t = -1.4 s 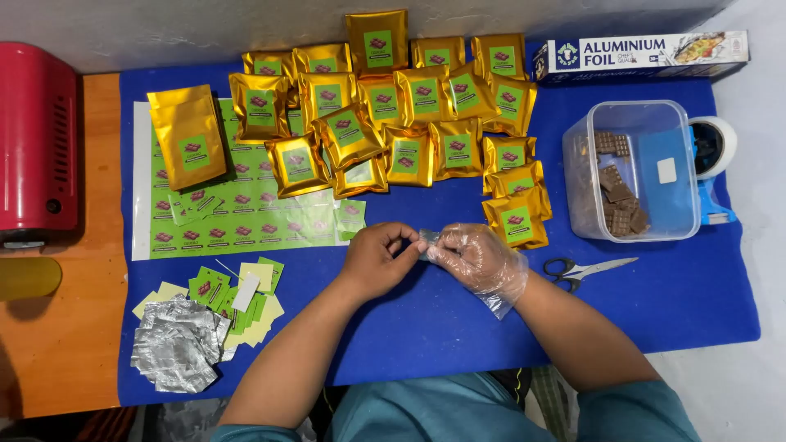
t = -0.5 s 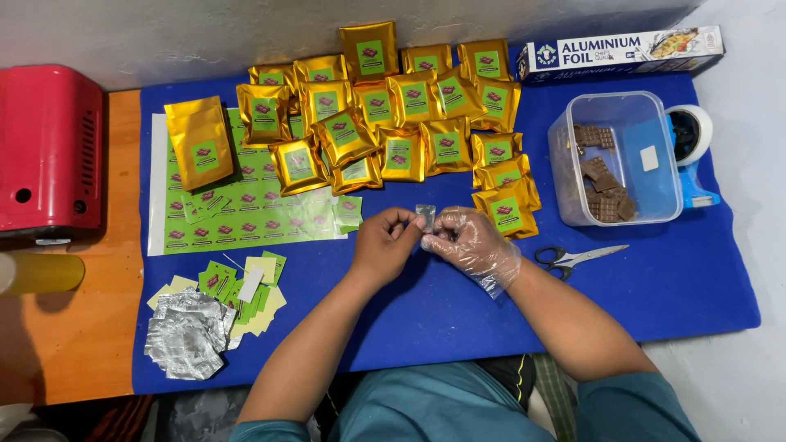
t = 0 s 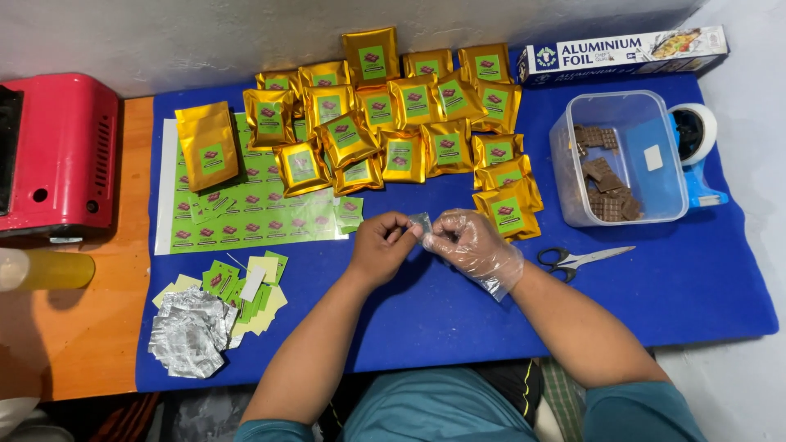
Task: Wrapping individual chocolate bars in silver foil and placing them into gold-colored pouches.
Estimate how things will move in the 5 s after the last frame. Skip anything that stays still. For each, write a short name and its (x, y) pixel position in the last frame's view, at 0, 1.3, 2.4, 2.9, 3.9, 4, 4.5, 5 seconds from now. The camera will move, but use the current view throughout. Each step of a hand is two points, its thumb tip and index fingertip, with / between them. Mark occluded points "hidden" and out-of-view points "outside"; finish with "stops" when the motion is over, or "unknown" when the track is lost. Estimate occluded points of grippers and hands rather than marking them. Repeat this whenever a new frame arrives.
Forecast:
small foil-wrapped chocolate: (420, 225) (436, 241) (432, 248) stops
left hand: (416, 230)/(411, 232) (430, 250)/(425, 252) (434, 259)/(417, 264) stops
right hand: (424, 239)/(437, 240) (427, 240)/(432, 238) (426, 221)/(439, 240) (429, 217)/(444, 241) (414, 236)/(434, 247) (416, 229)/(436, 247) stops

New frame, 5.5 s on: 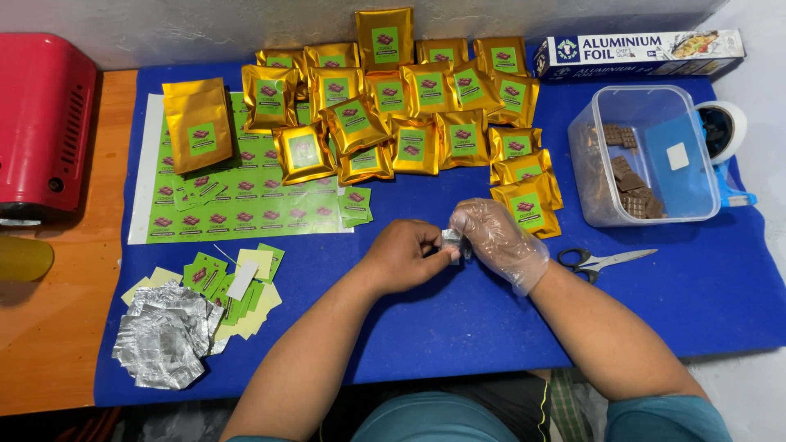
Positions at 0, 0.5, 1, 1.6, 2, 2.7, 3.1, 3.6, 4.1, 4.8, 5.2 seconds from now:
small foil-wrapped chocolate: (451, 242) (446, 223) (444, 220) (462, 231) (456, 238) (452, 237) stops
left hand: (451, 253)/(437, 259) (448, 240)/(436, 246) (446, 221)/(439, 232) (454, 250)/(447, 243) (458, 249)/(450, 249) (455, 250)/(448, 252) (454, 250)/(446, 254) stops
right hand: (447, 211)/(458, 240) (438, 236)/(450, 229) (442, 231)/(453, 223) (451, 226)/(464, 230) (445, 228)/(459, 237) (445, 212)/(457, 235) (445, 211)/(458, 240) (444, 210)/(456, 237) (437, 226)/(451, 237) (437, 221)/(450, 236) (438, 220)/(448, 231)

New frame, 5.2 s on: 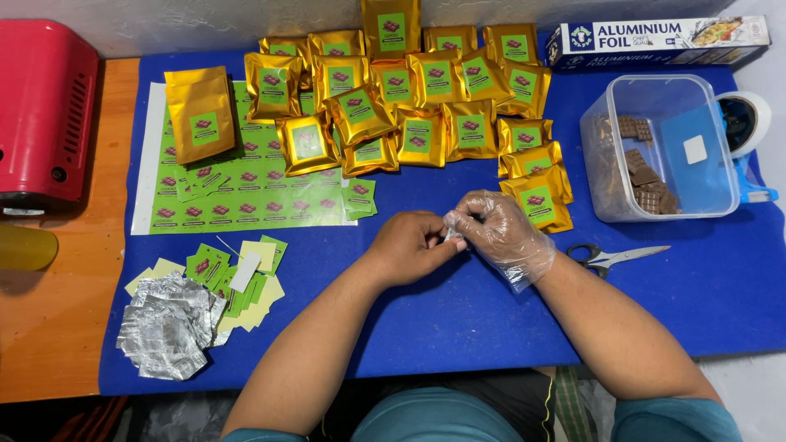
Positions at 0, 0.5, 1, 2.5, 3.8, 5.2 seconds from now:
small foil-wrapped chocolate: (453, 232) (451, 221) (458, 223) (452, 219) (458, 216) (447, 213)
left hand: (459, 243)/(445, 247) (451, 232)/(444, 239) (455, 234)/(448, 240) (451, 225)/(448, 232) (456, 227)/(450, 231) (444, 211)/(440, 194)
right hand: (442, 213)/(452, 225) (446, 213)/(450, 212) (457, 198)/(454, 222) (447, 214)/(449, 201) (473, 190)/(453, 201) (443, 231)/(459, 233)

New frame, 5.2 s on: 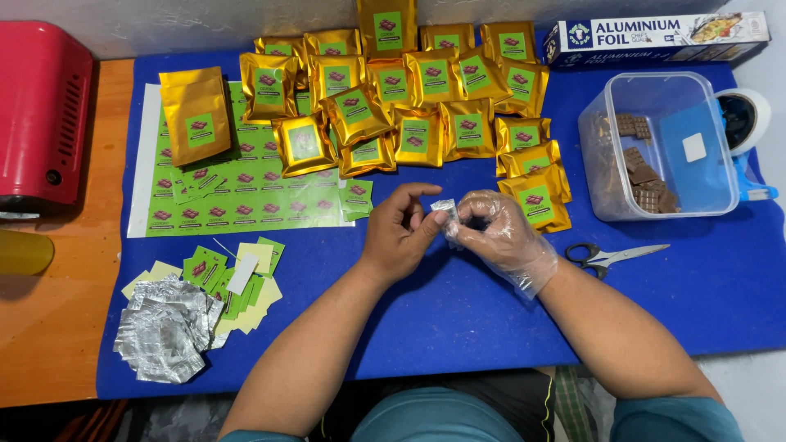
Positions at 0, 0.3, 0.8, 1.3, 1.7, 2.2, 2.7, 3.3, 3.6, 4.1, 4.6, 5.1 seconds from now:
left hand: (441, 210)/(438, 194) (450, 219)/(451, 197) (448, 216)/(447, 193) (441, 209)/(441, 194) (434, 203)/(438, 210) (450, 211)/(454, 213) (450, 216)/(442, 194) (452, 214)/(445, 213) (446, 212)/(433, 195) (443, 210)/(437, 209) (445, 210)/(440, 211) (439, 209)/(437, 218)

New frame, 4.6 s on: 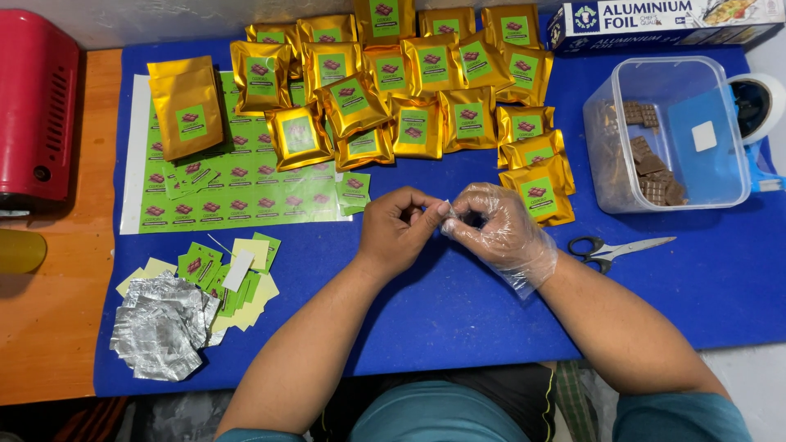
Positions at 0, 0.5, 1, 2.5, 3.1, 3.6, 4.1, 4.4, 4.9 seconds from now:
left hand: (445, 204)/(440, 205) (439, 203)/(436, 212) (438, 205)/(436, 214) (451, 211)/(439, 213) (442, 208)/(436, 221) (443, 214)/(438, 219) stops

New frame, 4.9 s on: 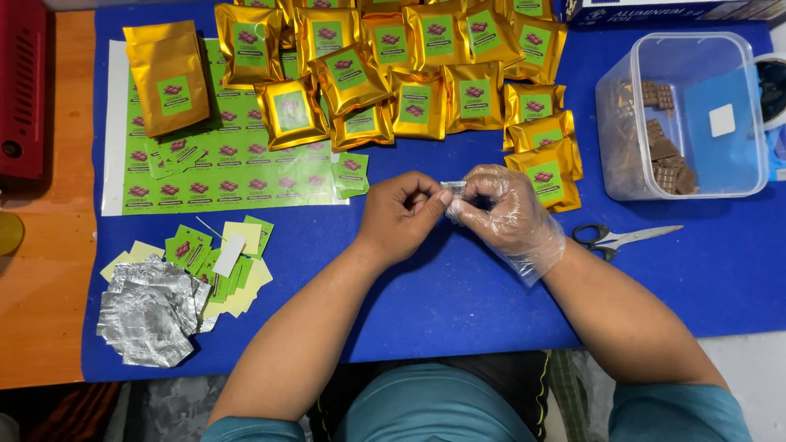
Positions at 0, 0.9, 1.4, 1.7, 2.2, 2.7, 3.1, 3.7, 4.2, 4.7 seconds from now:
small foil-wrapped chocolate: (452, 190) (447, 190) (444, 192) (451, 188) (604, 196) (441, 201) (403, 182) (404, 179) (401, 179) (388, 168)
left hand: (446, 194)/(442, 200) (438, 190)/(438, 197) (438, 194)/(435, 199) (440, 190)/(440, 196) (445, 194)/(439, 187) (349, 177)/(344, 165) (348, 180)/(343, 168) (363, 178)/(365, 167) (366, 175)/(373, 166) (400, 200)/(411, 196)
right hand: (445, 202)/(463, 205) (434, 205)/(444, 171) (436, 206)/(443, 176) (446, 213)/(456, 153) (592, 196)/(616, 169) (448, 209)/(447, 181) (400, 188)/(395, 168) (397, 198)/(407, 158) (399, 192)/(407, 158) (436, 169)/(473, 190)

